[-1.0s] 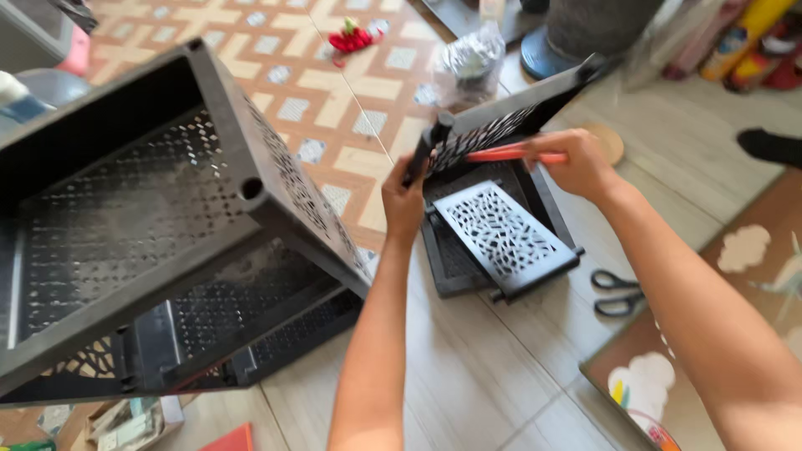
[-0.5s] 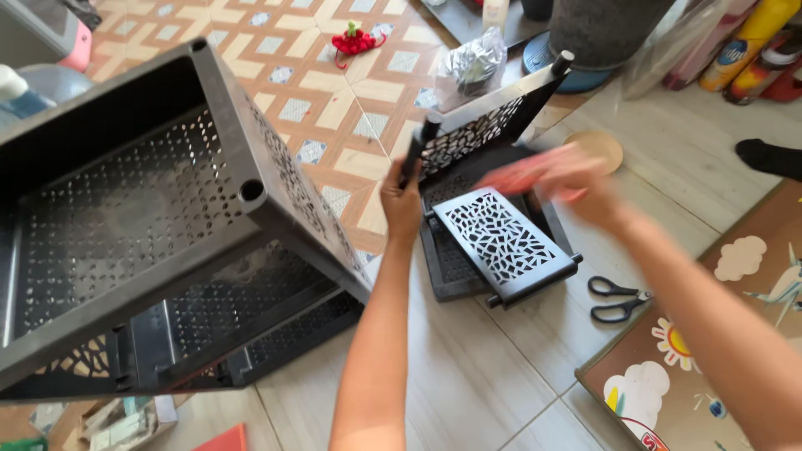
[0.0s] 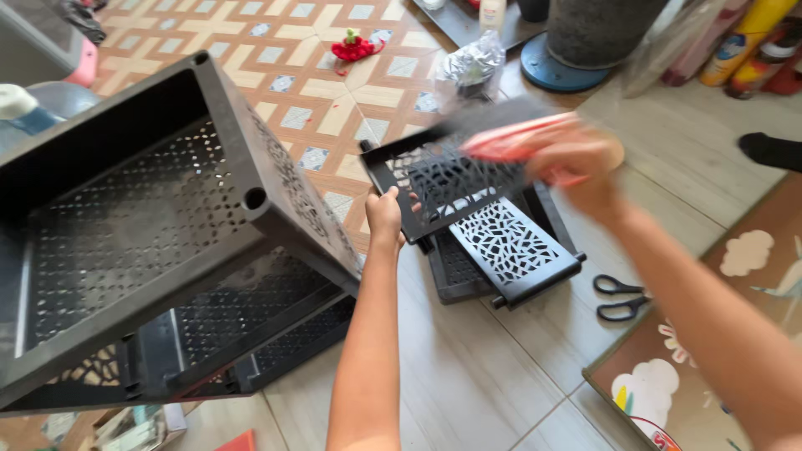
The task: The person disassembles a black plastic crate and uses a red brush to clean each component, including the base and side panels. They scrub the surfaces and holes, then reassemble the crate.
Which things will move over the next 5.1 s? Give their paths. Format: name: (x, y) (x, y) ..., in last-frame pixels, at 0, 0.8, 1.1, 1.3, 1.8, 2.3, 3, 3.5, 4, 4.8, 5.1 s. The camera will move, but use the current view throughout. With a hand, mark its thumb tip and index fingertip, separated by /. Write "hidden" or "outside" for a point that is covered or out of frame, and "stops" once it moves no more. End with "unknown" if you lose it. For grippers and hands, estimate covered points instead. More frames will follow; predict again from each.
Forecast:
black perforated crate side panel: (439, 179) (466, 194) (453, 189) (437, 177) (426, 145) (454, 130) (451, 121) (462, 130) (435, 166) (473, 155) (526, 157)
red hand brush: (516, 138) (491, 160) (481, 147) (545, 83) (528, 121) (507, 156) (568, 148) (634, 139) (537, 139) (560, 151) (550, 150)
left hand: (398, 187)/(402, 184) (413, 167)/(418, 180) (401, 170)/(410, 179) (393, 172)/(399, 180) (375, 161)/(378, 160) (394, 155)/(389, 149) (389, 155)/(384, 147) (390, 155)/(389, 156) (389, 168)/(390, 168) (439, 187)/(456, 166) (488, 238)/(490, 196)
right hand: (542, 167)/(539, 178) (517, 159)/(515, 150) (526, 152)/(519, 146) (546, 95)/(543, 109) (570, 138)/(565, 141) (549, 155)/(535, 159) (572, 162)/(563, 163) (642, 143)/(629, 147) (542, 160)/(544, 153) (580, 141)/(588, 142) (560, 142)/(553, 139)

